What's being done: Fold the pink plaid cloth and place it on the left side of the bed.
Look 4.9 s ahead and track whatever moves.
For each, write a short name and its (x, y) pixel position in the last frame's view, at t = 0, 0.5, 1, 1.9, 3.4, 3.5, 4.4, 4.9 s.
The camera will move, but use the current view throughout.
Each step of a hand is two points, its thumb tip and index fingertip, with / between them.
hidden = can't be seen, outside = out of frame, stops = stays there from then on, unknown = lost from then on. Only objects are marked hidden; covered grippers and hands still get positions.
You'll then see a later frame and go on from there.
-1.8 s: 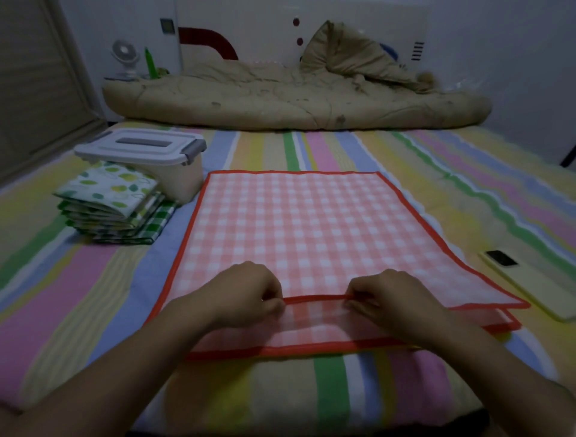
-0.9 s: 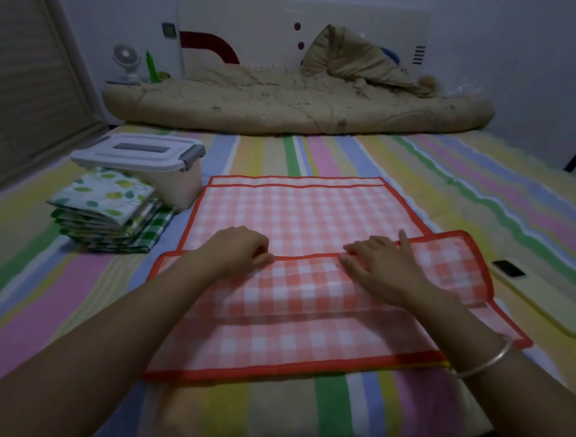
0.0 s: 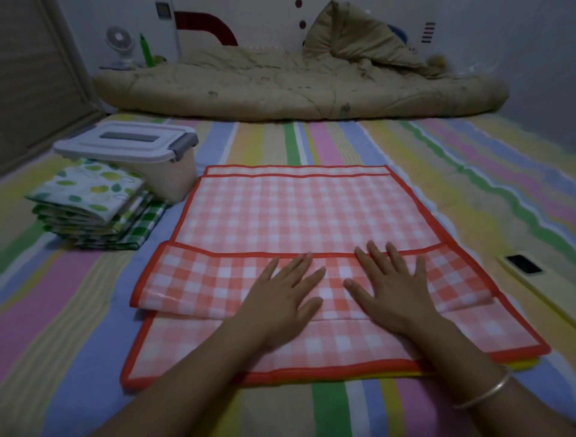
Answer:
pink plaid cloth with red trim: (306, 248) (306, 251) (308, 250) (302, 249) (294, 250) (295, 250) (304, 252) (308, 260)
left hand: (323, 294)/(326, 261) (231, 286)/(229, 249) (236, 288)/(226, 254) (294, 259)/(299, 239) (259, 209)/(254, 189) (251, 216)/(241, 191) (265, 192)/(272, 188) (280, 230)/(282, 235)
right hand: (347, 279)/(358, 242) (348, 279)/(356, 244) (380, 282)/(388, 249) (301, 184)/(299, 174) (320, 172)/(318, 168) (320, 176)/(317, 173) (386, 211)/(389, 200) (358, 226)/(340, 226)

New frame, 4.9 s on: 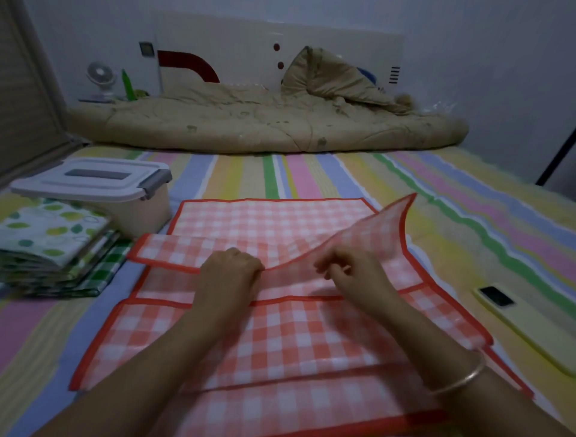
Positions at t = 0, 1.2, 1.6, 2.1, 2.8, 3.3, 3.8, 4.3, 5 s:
pink plaid cloth with red trim: (284, 302) (279, 305) (284, 308) (280, 306) (273, 308) (276, 303) (277, 307) (280, 297) (292, 286)
left hand: (255, 270)/(256, 275) (258, 277)/(256, 250) (258, 280)/(255, 253) (258, 281)/(254, 253) (180, 260)/(172, 246) (287, 389)/(285, 340) (264, 374)/(276, 353) (266, 272)/(267, 265) (260, 257)/(260, 258)
right hand: (334, 264)/(316, 265) (294, 261)/(303, 252) (321, 262)/(333, 242) (298, 262)/(306, 236) (276, 279)/(285, 251) (293, 273)/(286, 262) (288, 298)/(279, 289) (284, 257)/(294, 277) (328, 255)/(332, 251)

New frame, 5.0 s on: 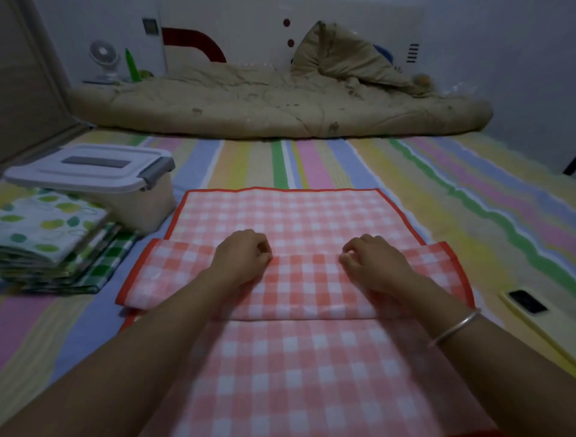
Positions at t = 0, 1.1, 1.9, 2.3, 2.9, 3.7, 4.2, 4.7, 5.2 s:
pink plaid cloth with red trim: (301, 284) (300, 307) (298, 307) (298, 309) (296, 313) (293, 311) (282, 313) (285, 311) (290, 312)
left hand: (268, 253)/(268, 254) (253, 275)/(255, 276) (298, 290)/(298, 266) (296, 300)/(292, 268) (296, 302)/(292, 270) (286, 294)/(288, 268) (183, 305)/(186, 276) (244, 308)/(261, 300) (281, 320)/(284, 304)
right hand: (340, 252)/(345, 247) (368, 256)/(386, 271) (381, 250)/(402, 273) (394, 247)/(402, 249) (302, 297)/(303, 267) (305, 305)/(305, 271) (305, 305)/(306, 272) (306, 304)/(306, 272) (343, 345)/(333, 351)

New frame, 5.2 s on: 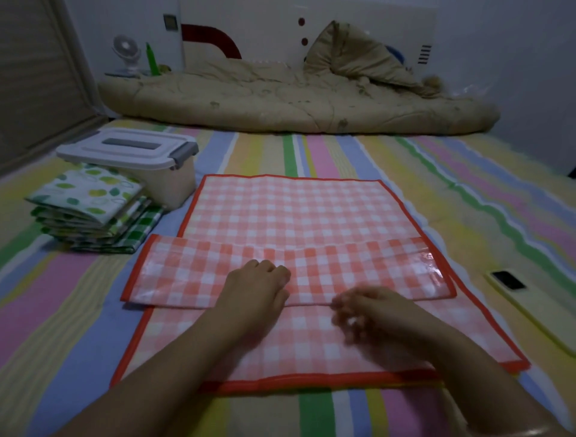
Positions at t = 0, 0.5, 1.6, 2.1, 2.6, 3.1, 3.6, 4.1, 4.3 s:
pink plaid cloth with red trim: (297, 275) (297, 273) (223, 255) (223, 276) (229, 281) (227, 287) (233, 284) (235, 282) (238, 282)
left hand: (289, 280)/(292, 269) (296, 288)/(291, 273) (184, 277)/(197, 268) (164, 272)/(159, 274) (195, 273)/(198, 233) (205, 281)/(203, 247) (217, 282)/(227, 251) (225, 297)/(228, 253) (228, 304)/(230, 253)
right hand: (341, 300)/(333, 306) (356, 291)/(351, 291) (238, 275)/(232, 244) (225, 268)/(220, 251) (244, 271)/(250, 244) (245, 273)/(250, 244) (281, 245)/(275, 228) (297, 251)/(305, 267) (300, 250)/(303, 264)

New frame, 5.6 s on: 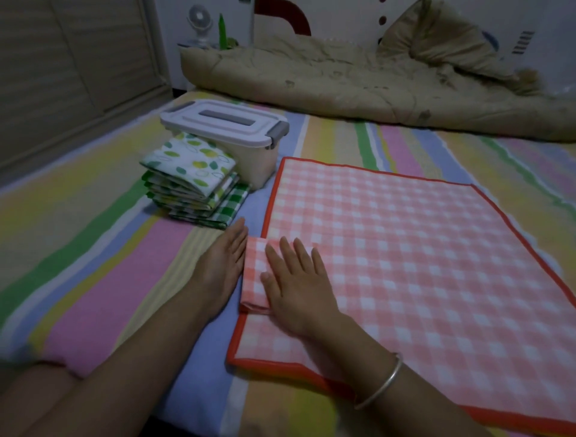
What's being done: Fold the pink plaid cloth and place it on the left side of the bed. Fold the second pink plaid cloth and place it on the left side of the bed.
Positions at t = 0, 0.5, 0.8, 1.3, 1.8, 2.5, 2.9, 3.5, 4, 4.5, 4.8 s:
pink plaid cloth with red trim: (279, 277) (282, 278) (276, 267) (198, 126) (189, 169) (193, 159) stops
left hand: (241, 225)/(252, 215) (266, 271)/(264, 236) (266, 259)/(261, 230) (147, 114)/(152, 119) (152, 177)/(162, 171) (158, 148)/(156, 160) (155, 158)/(157, 168) (169, 170)/(178, 182) (168, 163)/(179, 175) (189, 191)/(180, 159) (289, 244)/(302, 240)
right hand: (265, 270)/(269, 241) (314, 247)/(318, 231) (299, 262)/(293, 265) (217, 147)/(217, 141) (205, 187)/(204, 186) (220, 157)/(229, 174) (213, 180)/(210, 175) (211, 185)/(215, 182) (216, 184)/(219, 185) (252, 201)/(261, 186) (326, 261)/(318, 248)

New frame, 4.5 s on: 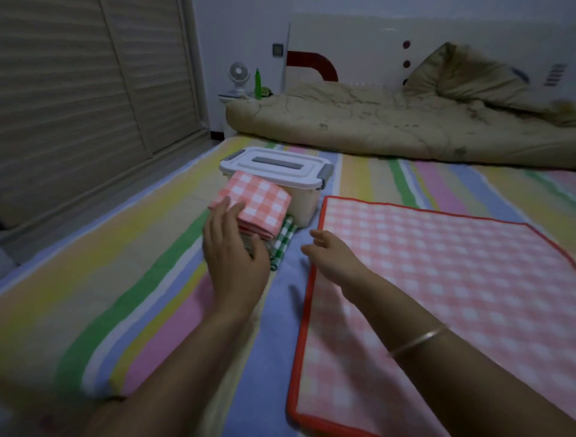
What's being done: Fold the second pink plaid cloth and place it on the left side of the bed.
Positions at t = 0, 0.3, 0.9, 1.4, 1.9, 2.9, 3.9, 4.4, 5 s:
pink plaid cloth with red trim: (441, 293) (441, 293) (433, 290) (427, 290) (415, 285) (416, 292) (413, 288) (413, 284) (412, 306)
left hand: (250, 236)/(242, 207) (347, 290)/(359, 285) outside/(449, 385) (434, 356)/(429, 378) (396, 298)/(381, 299) (490, 367)/(482, 323) (401, 360)/(370, 296) (443, 375)/(473, 343) (476, 355)/(469, 344)
right hand: (304, 244)/(310, 228) (381, 306)/(371, 292) outside/(471, 401) (527, 377)/(518, 380) (532, 341)/(504, 301) (522, 376)/(504, 324) (561, 368)/(564, 339) (549, 427)/(499, 347) (508, 333)/(493, 325)

